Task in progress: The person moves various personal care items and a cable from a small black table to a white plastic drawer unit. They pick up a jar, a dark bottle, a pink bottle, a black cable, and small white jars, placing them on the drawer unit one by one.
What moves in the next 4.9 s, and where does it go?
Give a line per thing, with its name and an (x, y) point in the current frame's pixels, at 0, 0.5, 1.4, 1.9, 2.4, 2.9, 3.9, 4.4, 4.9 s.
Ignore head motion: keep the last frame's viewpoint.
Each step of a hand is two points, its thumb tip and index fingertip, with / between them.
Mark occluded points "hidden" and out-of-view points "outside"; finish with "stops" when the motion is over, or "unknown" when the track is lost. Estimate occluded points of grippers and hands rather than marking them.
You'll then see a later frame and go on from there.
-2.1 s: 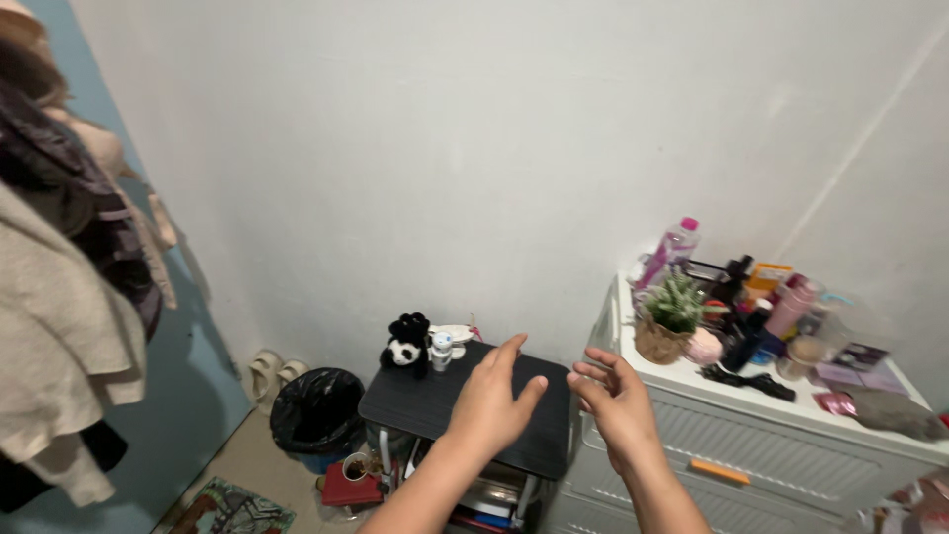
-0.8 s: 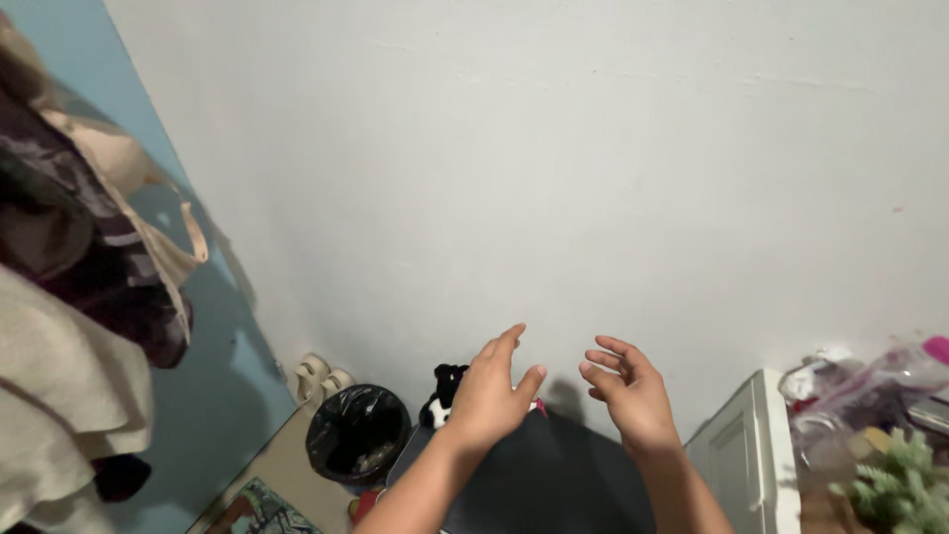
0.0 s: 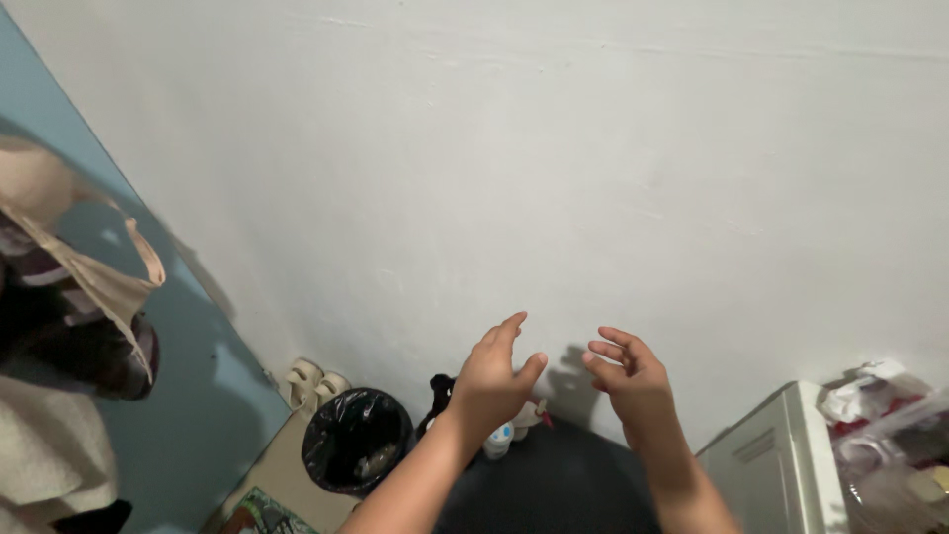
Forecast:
small white jar with blue label: (503, 433) (503, 433) (499, 425) (508, 406) (550, 340) (565, 329) (571, 414) outside outside
left hand: (542, 356)/(520, 313) (512, 395)/(498, 362) (484, 428)/(480, 402) (493, 412)/(489, 382) (533, 355)/(527, 317) (545, 348)/(540, 306) (541, 461)/(541, 398) outside outside
right hand: (590, 356)/(600, 333) (549, 394)/(561, 373) (492, 437)/(507, 412) (504, 421)/(517, 397) (545, 363)/(558, 333) (554, 355)/(573, 325) (556, 459)/(589, 413) outside outside

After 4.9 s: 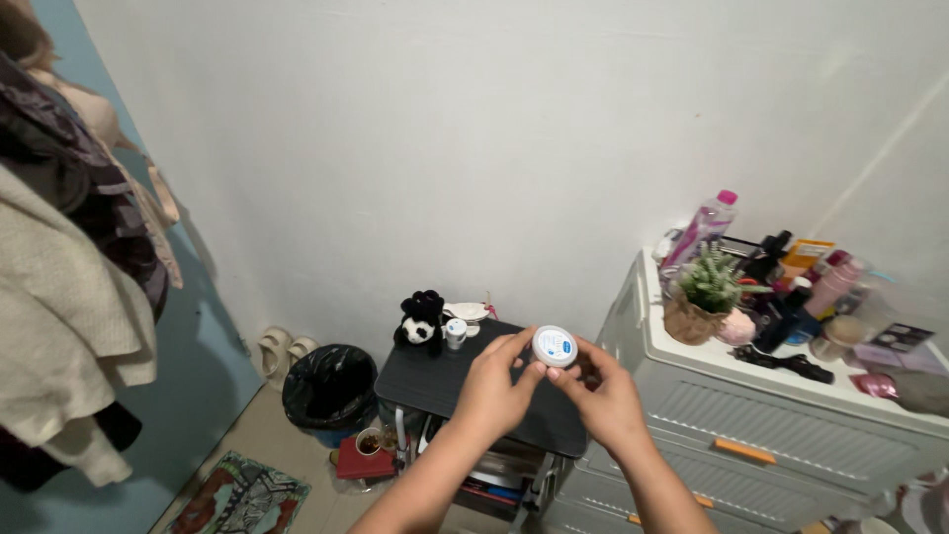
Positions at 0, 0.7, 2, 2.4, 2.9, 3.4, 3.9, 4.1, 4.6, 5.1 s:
small white jar with blue label: (555, 347) (581, 360) outside outside outside outside outside outside outside (873, 364)
left hand: (542, 365)/(536, 329) (564, 379)/(561, 339) outside outside outside outside outside outside outside (874, 376)/(862, 340)
right hand: (553, 374)/(565, 343) (576, 388)/(594, 356) outside outside outside outside outside outside outside (858, 393)/(864, 365)

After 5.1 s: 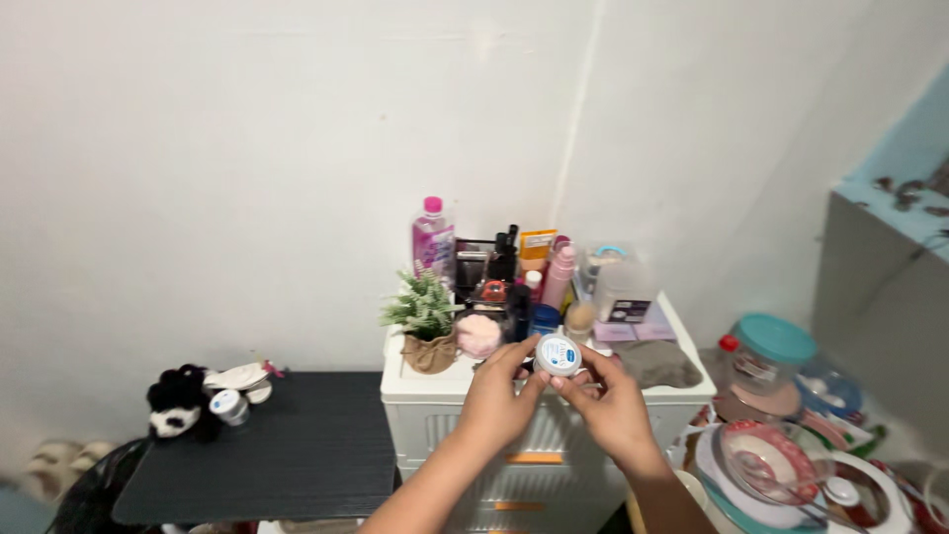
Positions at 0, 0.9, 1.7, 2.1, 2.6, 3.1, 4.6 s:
small white jar with blue label: (558, 355) (582, 337) (580, 349) stops
left hand: (545, 375)/(537, 336) (574, 354)/(563, 324) (581, 367)/(564, 338) (580, 365)/(561, 334) (583, 349)/(566, 317) (590, 349)/(571, 315) (512, 442)/(497, 394)
right hand: (558, 383)/(566, 349) (586, 361)/(596, 324) (580, 366)/(592, 339) (581, 368)/(591, 338) (585, 356)/(599, 318) (590, 356)/(605, 314) (520, 440)/(546, 391)

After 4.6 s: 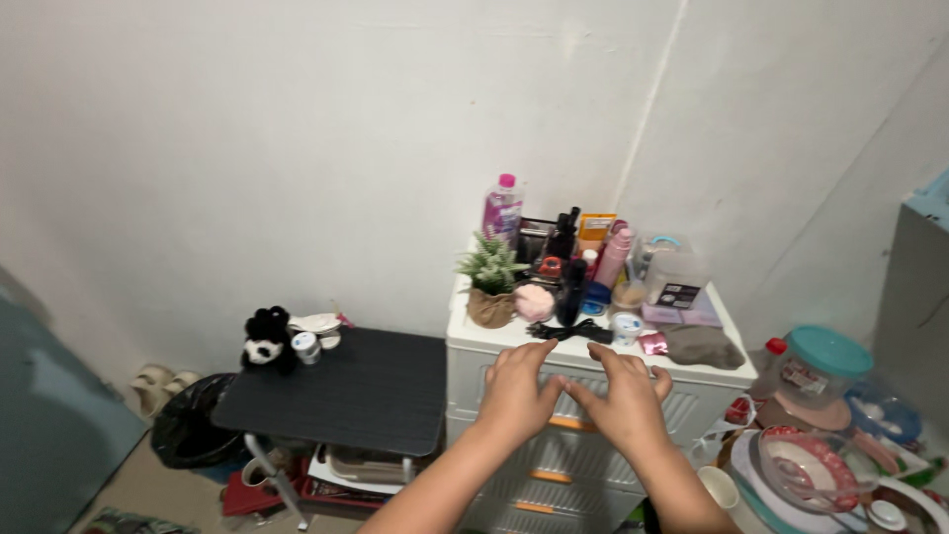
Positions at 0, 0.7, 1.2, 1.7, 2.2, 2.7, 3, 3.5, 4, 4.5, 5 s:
left hand: (560, 380)/(551, 340) (425, 405)/(416, 364) (381, 394)/(368, 356) (286, 422)/(266, 384) (224, 440)/(200, 405) (244, 412)/(223, 379) (270, 368)/(253, 340) (301, 293)/(288, 270) (302, 270)/(291, 250) (291, 262)/(280, 243) (325, 257)/(324, 238)
right hand: (565, 387)/(593, 350) (444, 414)/(470, 368) (402, 404)/(427, 355) (311, 427)/(326, 368) (263, 442)/(276, 383) (281, 414)/(298, 359) (301, 371)/(316, 324) (329, 304)/(339, 267) (328, 281)/(342, 250) (314, 273)/(328, 245) (346, 277)/(367, 249)

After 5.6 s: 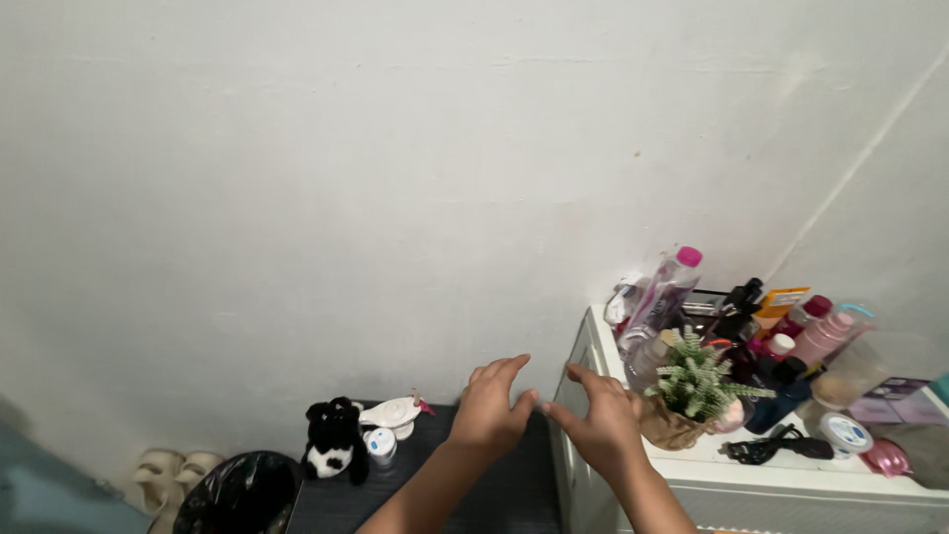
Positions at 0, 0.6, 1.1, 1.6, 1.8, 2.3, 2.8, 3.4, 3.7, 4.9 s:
small white jar with blue label: (380, 442) (380, 442) (380, 442) (380, 442) (380, 442) (380, 428) (398, 415) (442, 349) (454, 338) (595, 372)
left hand: (532, 393)/(523, 356) (480, 431)/(469, 399) (434, 470)/(425, 444) (400, 473)/(389, 453) (379, 462)/(365, 444) (373, 440)/(362, 418) (391, 428)/(381, 409) (436, 365)/(426, 342) (448, 358)/(431, 326) (590, 397)/(577, 352)
right hand: (545, 407)/(572, 364) (494, 441)/(515, 404) (456, 487)/(475, 452) (424, 483)/(438, 453) (400, 469)/(411, 437) (381, 440)/(387, 416) (400, 425)/(405, 407) (449, 366)/(453, 344) (456, 356)/(468, 331) (596, 397)/(615, 369)

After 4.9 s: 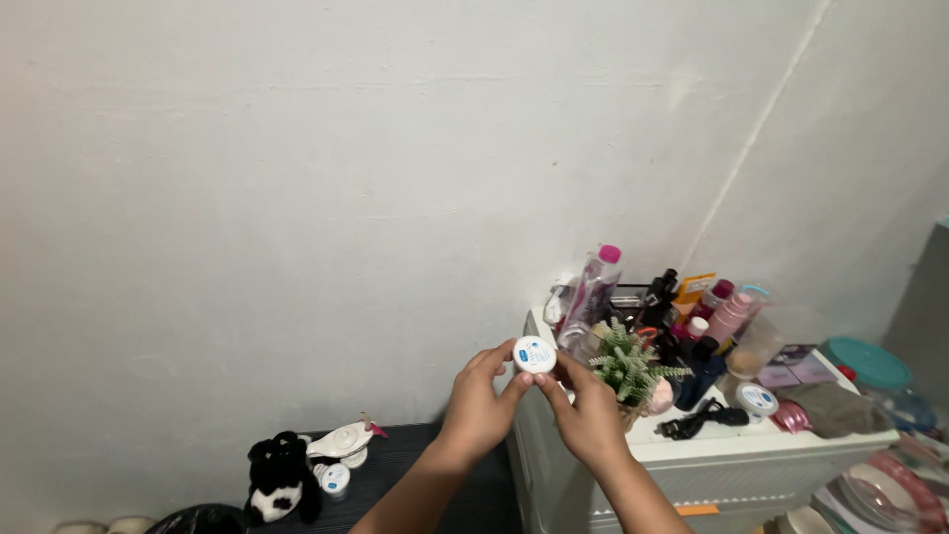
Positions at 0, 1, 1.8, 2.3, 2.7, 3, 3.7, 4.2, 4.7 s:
small white jar with blue label: (534, 355) (436, 351) (451, 382) (477, 453) (492, 482) (524, 487) outside outside outside
left hand: (531, 375)/(516, 338) (448, 384)/(419, 356) (464, 444)/(434, 404) outside/(460, 523) outside outside outside outside outside
right hand: (537, 376)/(550, 349) (454, 378)/(455, 353) (472, 430)/(474, 395) outside/(509, 506) outside outside outside outside outside

